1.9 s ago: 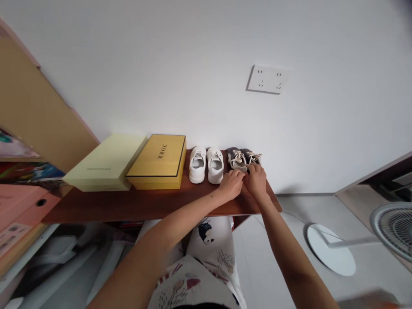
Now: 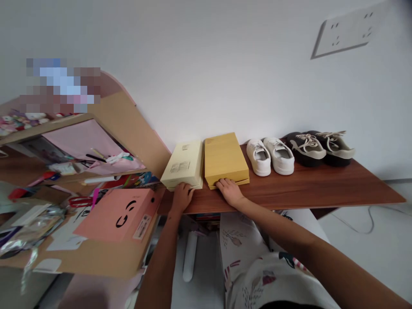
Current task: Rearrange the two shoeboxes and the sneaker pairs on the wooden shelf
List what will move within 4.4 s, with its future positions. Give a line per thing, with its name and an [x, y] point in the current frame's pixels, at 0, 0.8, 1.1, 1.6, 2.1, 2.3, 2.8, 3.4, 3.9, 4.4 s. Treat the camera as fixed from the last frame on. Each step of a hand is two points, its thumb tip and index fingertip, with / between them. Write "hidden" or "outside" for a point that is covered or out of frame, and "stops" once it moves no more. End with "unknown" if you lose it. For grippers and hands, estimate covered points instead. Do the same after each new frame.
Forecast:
black and beige sneaker: [332, 147] [332, 147] [332, 147] [332, 147] [332, 147] [332, 147] [335, 137] [328, 140] stops
left hand: [193, 191]/[192, 192] [219, 184]/[214, 175] [244, 178]/[240, 167] [258, 158]/[256, 159] [273, 177]/[259, 169] [301, 187]/[294, 172] [318, 148]/[312, 147] [337, 190]/[337, 177] [332, 217]/[336, 209] [309, 230]/[313, 226]
right hand: [219, 188]/[217, 189] [231, 197]/[227, 193] [272, 177]/[272, 170] [295, 155]/[292, 156] [319, 170]/[320, 165] [338, 153]/[353, 145] [355, 148]/[351, 150] [354, 150]/[356, 148] [365, 155]/[361, 155] [332, 195]/[329, 191]

